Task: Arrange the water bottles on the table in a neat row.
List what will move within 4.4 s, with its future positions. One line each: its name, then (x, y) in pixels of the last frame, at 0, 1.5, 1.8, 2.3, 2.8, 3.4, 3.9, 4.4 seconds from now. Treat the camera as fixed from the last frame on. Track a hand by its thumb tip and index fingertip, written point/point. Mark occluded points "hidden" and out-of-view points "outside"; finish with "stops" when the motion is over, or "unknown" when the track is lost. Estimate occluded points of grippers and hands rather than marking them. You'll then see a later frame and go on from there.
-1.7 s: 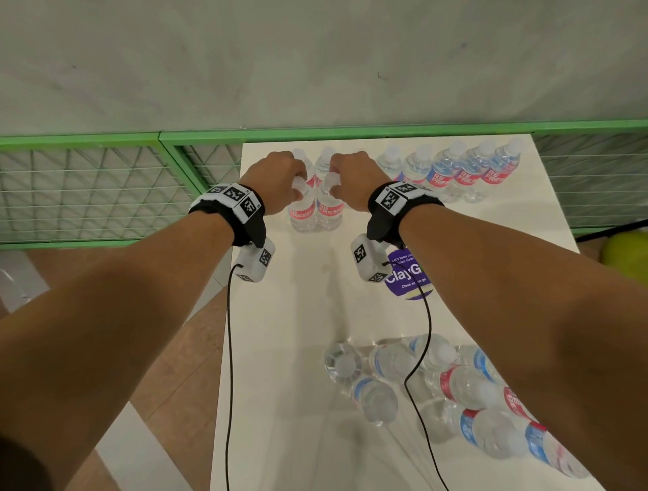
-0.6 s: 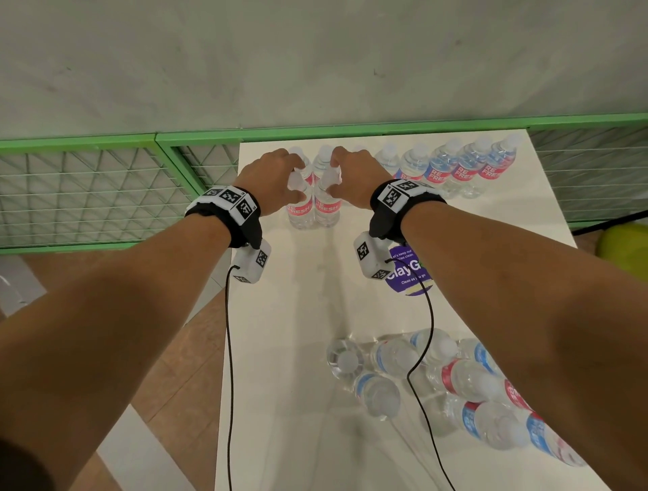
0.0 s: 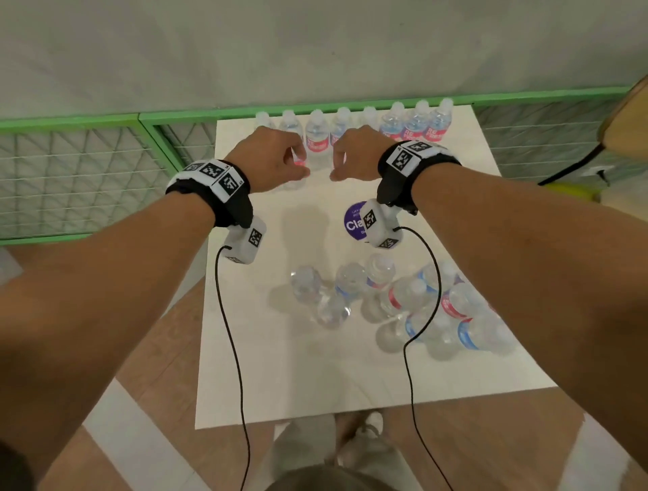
small clear water bottle: (306, 282) (324, 183) (326, 165) (325, 159) stops
small clear water bottle: (350, 280) (361, 177) (352, 167) (348, 159) stops
left hand: (308, 170)/(298, 161) (325, 169)/(326, 160) (326, 151)/(330, 143) (325, 141)/(331, 133) (323, 140)/(323, 129) (324, 141)/(319, 131) (323, 140)/(319, 130) (333, 129)/(326, 107)
right hand: (331, 171)/(344, 166) (366, 160)/(367, 148) (358, 148)/(355, 134) (351, 138)/(349, 127) (350, 138)/(352, 126) (343, 138)/(350, 126) (342, 138)/(349, 127) (356, 128)/(369, 100)

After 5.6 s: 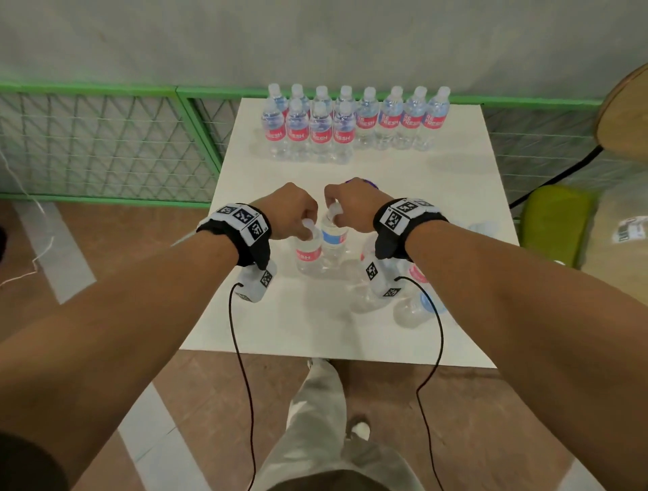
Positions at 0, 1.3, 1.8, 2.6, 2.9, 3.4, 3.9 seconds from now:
small clear water bottle: (309, 249) (372, 134) (371, 130) (371, 129) (371, 129) (391, 133) (391, 133)
small clear water bottle: (334, 234) (393, 134) stops
left hand: (308, 234)/(308, 226) (380, 120)/(374, 108) (375, 114)/(376, 108) (374, 113)/(375, 105) (375, 116)/(375, 104) (397, 103)/(390, 91) (406, 217)/(396, 205)
right hand: (336, 220)/(335, 207) (395, 116)/(401, 107) (397, 115)/(405, 109) (393, 114)/(404, 108) (392, 115)/(405, 106) (420, 108)/(431, 102) (412, 221)/(410, 208)

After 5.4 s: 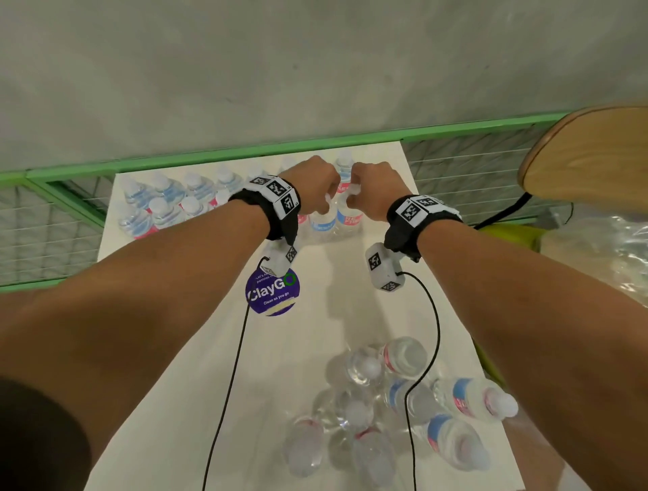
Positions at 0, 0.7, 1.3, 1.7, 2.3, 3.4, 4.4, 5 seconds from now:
small clear water bottle: (323, 217) (322, 212) (322, 215) (322, 214) (321, 211) (319, 201) stops
small clear water bottle: (349, 211) (348, 207) (347, 209) (348, 208) (347, 207) (345, 197) stops
small clear water bottle: (305, 445) (305, 445) (305, 445) (305, 445) (305, 445) (305, 445) (305, 445) (227, 377)
small clear water bottle: (364, 364) (364, 364) (364, 364) (364, 364) (364, 364) (364, 364) (365, 369) (293, 335)
left hand: (321, 209)/(327, 198) (332, 195)/(323, 175) (330, 194)/(312, 182) (330, 195)/(316, 181) (328, 188)/(320, 176) (334, 184)/(322, 160) (320, 485)/(306, 445) (210, 382)/(209, 369)
right hand: (348, 201)/(354, 186) (349, 191)/(351, 173) (351, 188)/(353, 176) (348, 187)/(355, 176) (348, 183)/(357, 174) (353, 186)/(368, 159) (371, 378)/(367, 355) (296, 332)/(297, 312)

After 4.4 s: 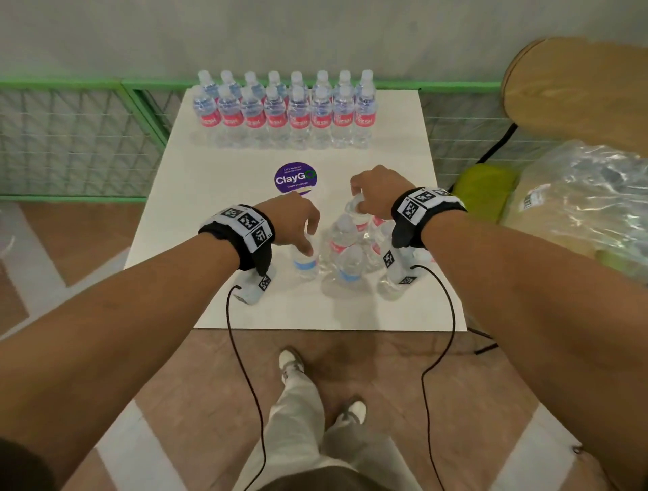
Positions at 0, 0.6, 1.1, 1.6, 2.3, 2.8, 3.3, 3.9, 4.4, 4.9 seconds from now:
small clear water bottle: (305, 259) (260, 200) (205, 148) (201, 137) (201, 133) (201, 132) stops
small clear water bottle: (357, 216) (311, 178) (238, 141) (222, 133) (221, 130) stops
left hand: (314, 252)/(308, 233) (251, 181)/(251, 174) (193, 128)/(198, 122) (187, 114)/(197, 110) (198, 115)/(189, 102) (190, 113)/(192, 106) (189, 113)/(193, 106) (196, 110)/(194, 85) (291, 132)/(289, 120) (356, 232)/(359, 213)
right hand: (360, 203)/(360, 193) (312, 159)/(315, 149) (232, 121)/(235, 111) (216, 110)/(218, 103) (214, 110)/(220, 99) (217, 110)/(220, 102) (216, 111)/(221, 102) (224, 105)/(234, 90) (335, 138)/(344, 139) (394, 202)/(394, 189)

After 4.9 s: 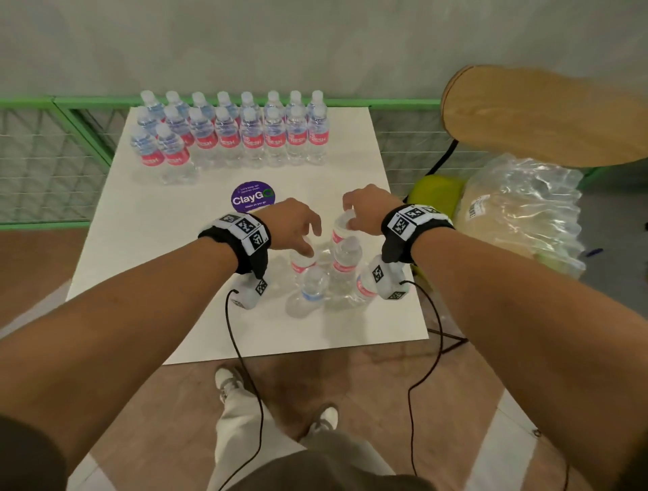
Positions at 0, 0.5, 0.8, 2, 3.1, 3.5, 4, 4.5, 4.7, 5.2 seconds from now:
small clear water bottle: (303, 260) (292, 248) (251, 203) (203, 153) stops
small clear water bottle: (343, 233) (338, 229) (300, 192) (223, 150) stops
small clear water bottle: (314, 284) (314, 284) (314, 284) (314, 284) (314, 284) (314, 284) (314, 284) (314, 284) (313, 286) (285, 226)
small clear water bottle: (346, 257) (346, 257) (346, 257) (346, 257) (346, 257) (346, 257) (346, 257) (346, 257) (344, 258) (328, 217)
left hand: (314, 253)/(317, 233) (293, 237)/(293, 228) (250, 191)/(247, 183) (198, 139)/(202, 124) (197, 137)/(198, 126) (200, 133)/(196, 111) (281, 156)/(277, 146) (323, 292)/(323, 269) (315, 285)/(315, 272) (283, 212)/(283, 205)
right hand: (350, 220)/(349, 207) (343, 215)/(345, 205) (305, 179)/(307, 169) (215, 131)/(223, 121) (219, 131)/(220, 125) (222, 126)/(231, 109) (323, 160)/(332, 154) (347, 255)/(345, 239) (352, 252)/(349, 237) (331, 203)/(330, 190)

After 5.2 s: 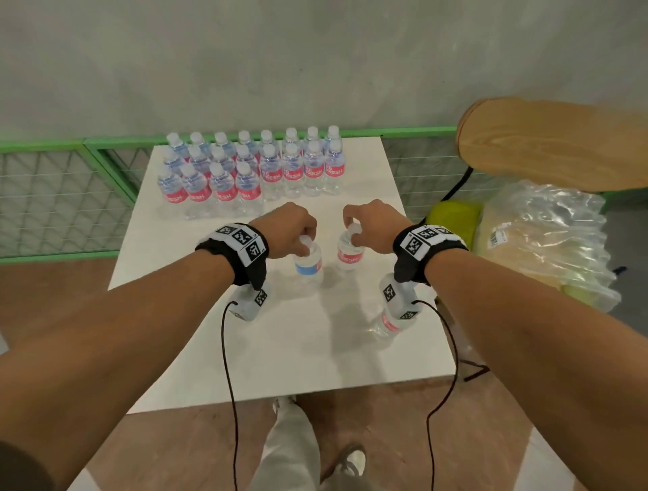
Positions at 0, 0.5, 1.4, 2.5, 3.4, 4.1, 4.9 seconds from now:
small clear water bottle: (308, 262) (278, 202) (273, 192) (274, 190) hidden (270, 184) (270, 184)
small clear water bottle: (349, 251) (303, 200) (298, 194) (298, 195) hidden (288, 179) (288, 179)
small clear water bottle: (391, 321) (391, 321) (391, 321) (391, 321) (391, 321) (398, 322) (327, 206)
small clear water bottle: (413, 297) (413, 297) (413, 297) (413, 297) (413, 297) (418, 297) (357, 202)
left hand: (308, 251)/(307, 243) (277, 184)/(278, 178) (278, 173)/(269, 162) (269, 172)/(272, 164) (331, 193)/(323, 177) (417, 322)/(421, 305) (334, 192)/(328, 185)
right hand: (354, 240)/(353, 227) (303, 180)/(300, 170) (291, 172)/(297, 161) (290, 172)/(296, 162) (353, 200)/(363, 195) (429, 291)/(426, 276) (367, 188)/(363, 180)

